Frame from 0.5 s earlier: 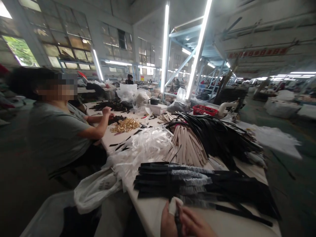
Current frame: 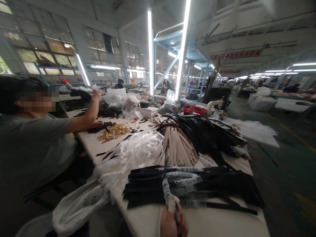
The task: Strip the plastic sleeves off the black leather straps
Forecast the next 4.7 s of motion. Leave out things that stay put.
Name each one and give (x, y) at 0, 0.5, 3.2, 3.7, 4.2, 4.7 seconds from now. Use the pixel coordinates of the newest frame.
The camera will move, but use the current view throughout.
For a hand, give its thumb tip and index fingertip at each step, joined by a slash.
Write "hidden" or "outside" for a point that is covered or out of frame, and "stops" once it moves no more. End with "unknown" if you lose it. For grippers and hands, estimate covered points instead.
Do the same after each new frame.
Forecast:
black leather strap: (172, 205) (186, 187) stops
clear plastic sleeve: (168, 193) (172, 180) (177, 185) stops
black leather strap: hidden hidden hidden (173, 235) outside outside
clear plastic sleeve: hidden hidden (123, 172) (133, 179) (148, 195) (144, 205)
left hand: (172, 198)/(179, 210) (160, 177)/(165, 175) (129, 177)/(130, 173) (134, 183)/(135, 185) (159, 222)/(161, 224) (157, 212)/(158, 213)

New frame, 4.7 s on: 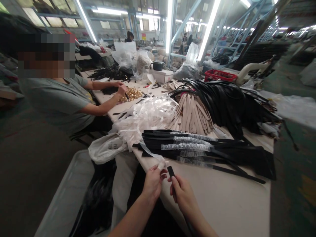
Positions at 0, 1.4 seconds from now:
black leather strap: (178, 194) (197, 199)
clear plastic sleeve: (154, 156) (171, 153)
left hand: (165, 163)/(166, 163) (189, 179)/(190, 190)
right hand: (172, 176)/(168, 182) (192, 190)/(189, 199)

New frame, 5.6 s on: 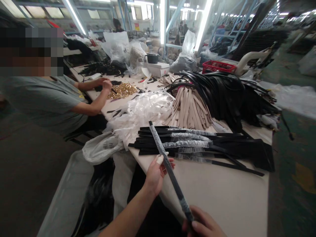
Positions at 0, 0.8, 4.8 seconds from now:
black leather strap: (182, 201) (172, 195) hidden
clear plastic sleeve: (170, 172) (170, 190) hidden
left hand: (165, 159)/(169, 159) (168, 141)/(170, 145) (176, 105)/(175, 105)

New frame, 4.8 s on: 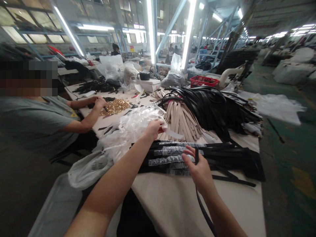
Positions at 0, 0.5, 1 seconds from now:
black leather strap: (200, 201) (182, 213) outside
clear plastic sleeve: (171, 133) (160, 158) (167, 161)
left hand: (165, 121)/(165, 121) (161, 139)/(160, 138) (169, 190)/(173, 193)
right hand: (184, 155)/(187, 148) (163, 165)/(163, 163) (166, 197)/(166, 203)

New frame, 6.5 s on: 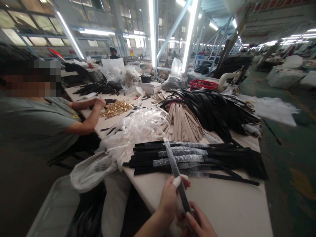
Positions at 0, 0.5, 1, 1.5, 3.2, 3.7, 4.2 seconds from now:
black leather strap: (187, 205) (179, 206) (184, 219) (183, 219) (188, 165) stops
clear plastic sleeve: (176, 174) (170, 174) (173, 183) (180, 206) (177, 164) stops
left hand: (181, 177)/(186, 178) (170, 162)/(176, 167) (170, 170)/(177, 173) (176, 177)/(183, 186) (179, 175)/(182, 173) (177, 171)/(180, 169) (150, 138)/(150, 135)
right hand: (188, 209)/(182, 206) (177, 199)/(171, 204) (176, 194)/(172, 203) (170, 163)/(173, 169) unknown

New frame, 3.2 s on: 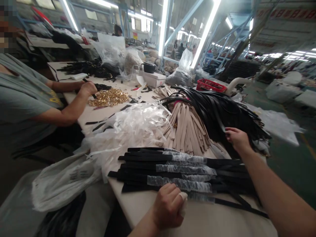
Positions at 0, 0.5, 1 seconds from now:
left hand: (185, 205)/(188, 203) (182, 200)/(186, 198) (149, 144)/(149, 140)

